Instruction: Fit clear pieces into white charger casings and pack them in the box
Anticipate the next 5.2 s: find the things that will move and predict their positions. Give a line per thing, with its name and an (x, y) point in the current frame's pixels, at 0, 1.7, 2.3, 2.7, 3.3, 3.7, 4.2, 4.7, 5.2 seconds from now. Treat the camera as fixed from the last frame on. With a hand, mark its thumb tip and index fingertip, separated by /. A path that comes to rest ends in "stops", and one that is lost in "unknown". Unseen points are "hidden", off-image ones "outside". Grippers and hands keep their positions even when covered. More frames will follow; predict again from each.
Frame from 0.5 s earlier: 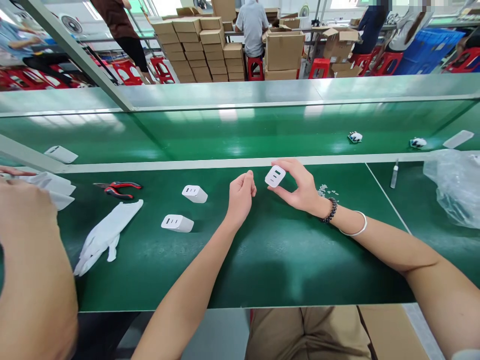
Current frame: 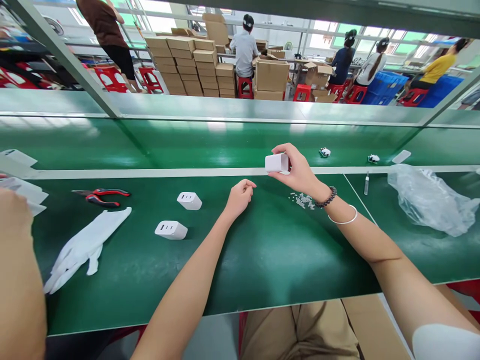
white charger casing: (277, 163) (263, 166) (239, 158) (221, 152) stops
white charger casing: (190, 201) (190, 201) (190, 201) (214, 182) (260, 191) stops
left hand: (251, 189)/(254, 189) (253, 192)/(257, 193) (252, 190)/(255, 191) (243, 172)/(243, 173) (269, 198)/(267, 185) stops
right hand: (268, 174)/(274, 155) (255, 176)/(252, 157) (215, 175)/(196, 149) (212, 190)/(215, 176) (315, 187)/(313, 188) (319, 197)/(320, 197) (315, 194)/(315, 197) (313, 191)/(312, 195) (313, 191)/(313, 192)

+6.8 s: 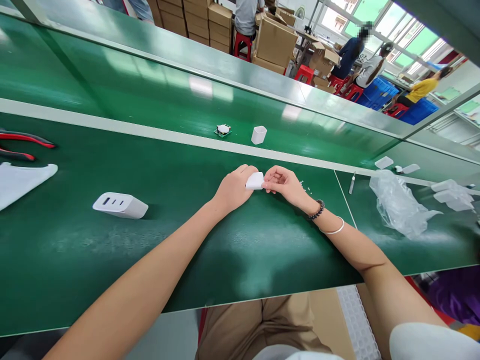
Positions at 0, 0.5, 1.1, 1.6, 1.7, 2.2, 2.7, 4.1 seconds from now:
white charger casing: (255, 181) (254, 180) (256, 182) (255, 182) (255, 182) (255, 181) (255, 181) (262, 190)
left hand: (254, 183)/(259, 179) (250, 182)/(256, 179) (250, 184)/(256, 181) (249, 184)/(255, 180) (249, 184)/(255, 180) (248, 183)/(256, 179) (249, 183)/(256, 179) (274, 192)/(271, 190)
right hand: (261, 185)/(266, 182) (265, 186)/(266, 189) (260, 189)/(265, 192) (261, 188)/(264, 192) (260, 188)/(264, 192) (260, 188)/(266, 190) (262, 188)/(266, 191) (260, 200)/(263, 180)

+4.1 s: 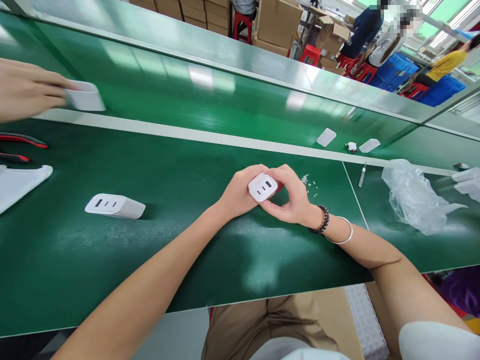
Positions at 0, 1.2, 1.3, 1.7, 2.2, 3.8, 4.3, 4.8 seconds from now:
white charger casing: (263, 187) (256, 183) (256, 183) (260, 183) (273, 181) (338, 128) (324, 130) (324, 130)
white charger casing: (115, 206) (115, 206) (115, 206) (115, 206) (115, 206) (115, 206) (115, 206) (219, 149)
left hand: (275, 188)/(272, 186) (255, 183)/(248, 186) (254, 183)/(248, 185) (246, 173)/(252, 173) (260, 179)/(264, 180) (251, 162)/(253, 170) (245, 162)/(251, 168) (253, 164)/(232, 137)
right hand: (261, 198)/(262, 177) (257, 193)/(256, 177) (258, 193)/(257, 176) (257, 197)/(255, 175) (261, 186)/(262, 174) (329, 131)/(336, 127) (210, 167)/(193, 142) (210, 151)/(210, 139)

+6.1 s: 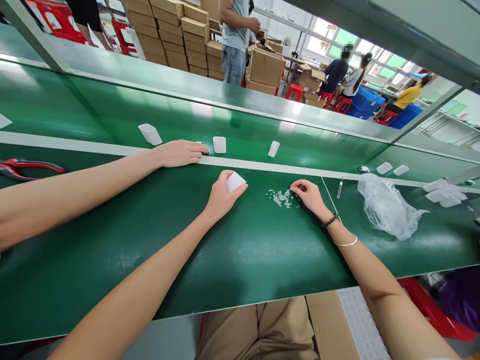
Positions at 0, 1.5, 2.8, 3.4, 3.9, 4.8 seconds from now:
white charger casing: (235, 182) (237, 182) (223, 185) stops
left hand: (246, 185)/(237, 178) (247, 187)/(239, 179) (237, 192)/(232, 185) (238, 193)/(233, 184) (240, 195)/(235, 185) (238, 191)/(238, 183)
right hand: (291, 187)/(291, 189) (294, 186)/(293, 188) (235, 183)/(236, 184) (236, 186)/(240, 185) (236, 189)/(241, 185) (235, 189)/(242, 191)

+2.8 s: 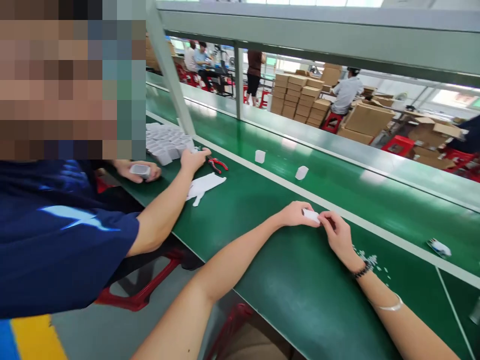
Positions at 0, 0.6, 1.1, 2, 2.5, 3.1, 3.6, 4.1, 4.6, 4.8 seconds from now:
right hand: (320, 217)/(319, 219) (319, 219)/(320, 220) (318, 222)/(321, 221) (318, 223)/(322, 227) (315, 222)/(316, 229) (317, 225)/(319, 233) (317, 226)/(319, 235) (317, 227)/(318, 236) (316, 224)/(317, 231) (316, 224)/(317, 231)

